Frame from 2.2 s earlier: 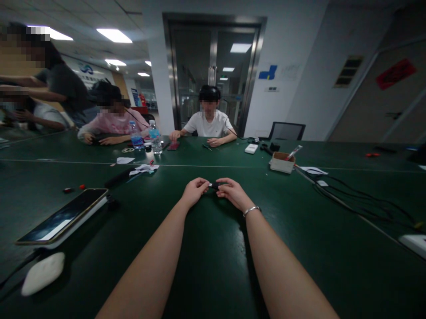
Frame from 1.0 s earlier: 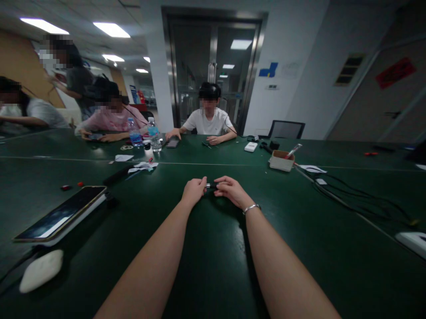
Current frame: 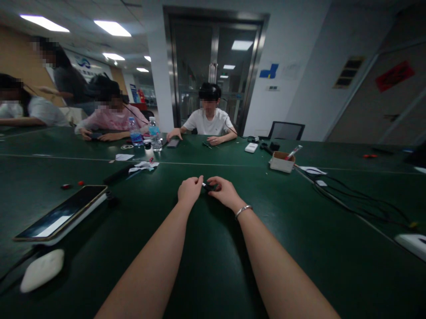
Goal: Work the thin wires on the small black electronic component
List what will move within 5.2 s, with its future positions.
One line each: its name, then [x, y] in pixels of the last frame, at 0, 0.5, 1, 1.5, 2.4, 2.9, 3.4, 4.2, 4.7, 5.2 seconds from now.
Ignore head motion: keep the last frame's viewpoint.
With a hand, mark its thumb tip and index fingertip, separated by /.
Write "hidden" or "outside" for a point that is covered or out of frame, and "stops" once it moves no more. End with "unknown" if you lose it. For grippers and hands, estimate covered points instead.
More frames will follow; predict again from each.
small black electronic component: [210, 187] [214, 185] [214, 187] [214, 187] [259, 191] [243, 177] [275, 175] [316, 201] stops
small black electronic component: [113, 200] [113, 200] [113, 200] [113, 200] [113, 200] [113, 200] [127, 194] [148, 185] [206, 182] [207, 181]
tiny silver connector: [204, 184] [210, 182] [211, 184] [211, 183] [209, 183] [228, 183] hidden hidden hidden hidden
left hand: [203, 176]/[202, 186] [210, 183]/[211, 180] [212, 183]/[212, 182] [210, 183]/[212, 181] [208, 179]/[207, 185] [227, 180]/[225, 180] [164, 178]/[149, 171] [152, 191]/[151, 187] [213, 183]/[208, 181] [213, 184]/[210, 180]
right hand: [210, 193]/[207, 182] [214, 189]/[211, 184] [212, 191]/[214, 186] [211, 191]/[212, 186] [256, 197]/[254, 192] [237, 183]/[236, 175] [264, 176]/[264, 174] [312, 193]/[316, 192] unknown

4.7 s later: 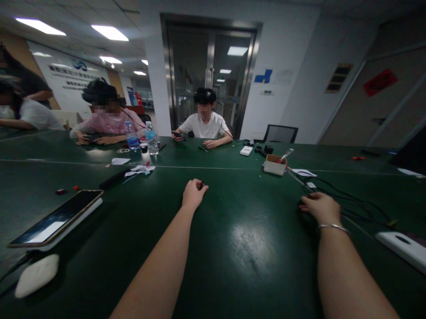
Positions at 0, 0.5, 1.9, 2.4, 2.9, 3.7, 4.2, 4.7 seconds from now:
small black electronic component: [200, 185] [202, 184] [209, 188] stops
left hand: [208, 186]/[203, 184] [207, 187]/[205, 183] [205, 183]/[205, 192] [204, 181]/[204, 192] [202, 180]/[200, 194] [203, 184]/[203, 187] [203, 188]/[204, 185] [202, 183]/[202, 181]

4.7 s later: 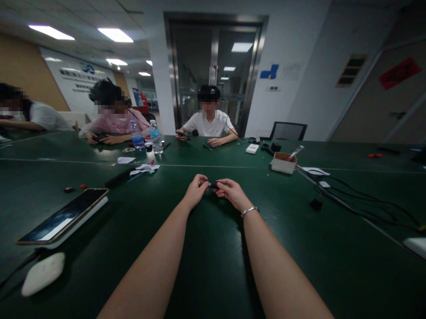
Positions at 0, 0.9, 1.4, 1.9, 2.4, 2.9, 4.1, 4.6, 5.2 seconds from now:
left hand: [208, 182]/[207, 180] [210, 184]/[208, 180] [207, 179]/[209, 182] [208, 182]/[210, 181] [208, 180]/[210, 182] [209, 181]/[209, 180] [209, 181]/[209, 182] [213, 184]/[209, 185] [211, 181]/[208, 190]

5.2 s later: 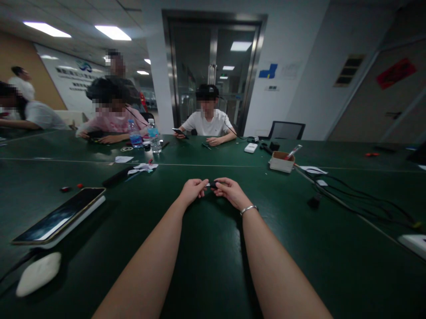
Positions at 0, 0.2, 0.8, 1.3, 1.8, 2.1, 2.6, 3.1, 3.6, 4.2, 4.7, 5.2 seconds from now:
left hand: [209, 180]/[206, 189] [209, 180]/[205, 191] [207, 178]/[203, 191] [209, 181]/[211, 184] [208, 179]/[207, 191] [206, 178]/[206, 191] [208, 181]/[209, 185] [208, 183]/[209, 181] [208, 182]/[206, 188] [205, 178]/[205, 190] [200, 176]/[204, 185] [206, 177]/[206, 186]

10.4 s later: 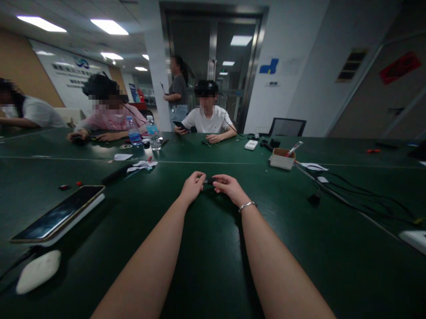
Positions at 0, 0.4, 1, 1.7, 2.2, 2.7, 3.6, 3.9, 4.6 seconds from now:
left hand: [206, 176]/[206, 176] [207, 179]/[205, 173] [206, 176]/[205, 179] [203, 172]/[202, 186] [206, 178]/[207, 170] [205, 174]/[203, 184] [203, 172]/[203, 189] [205, 177]/[205, 187] [205, 176]/[205, 184]

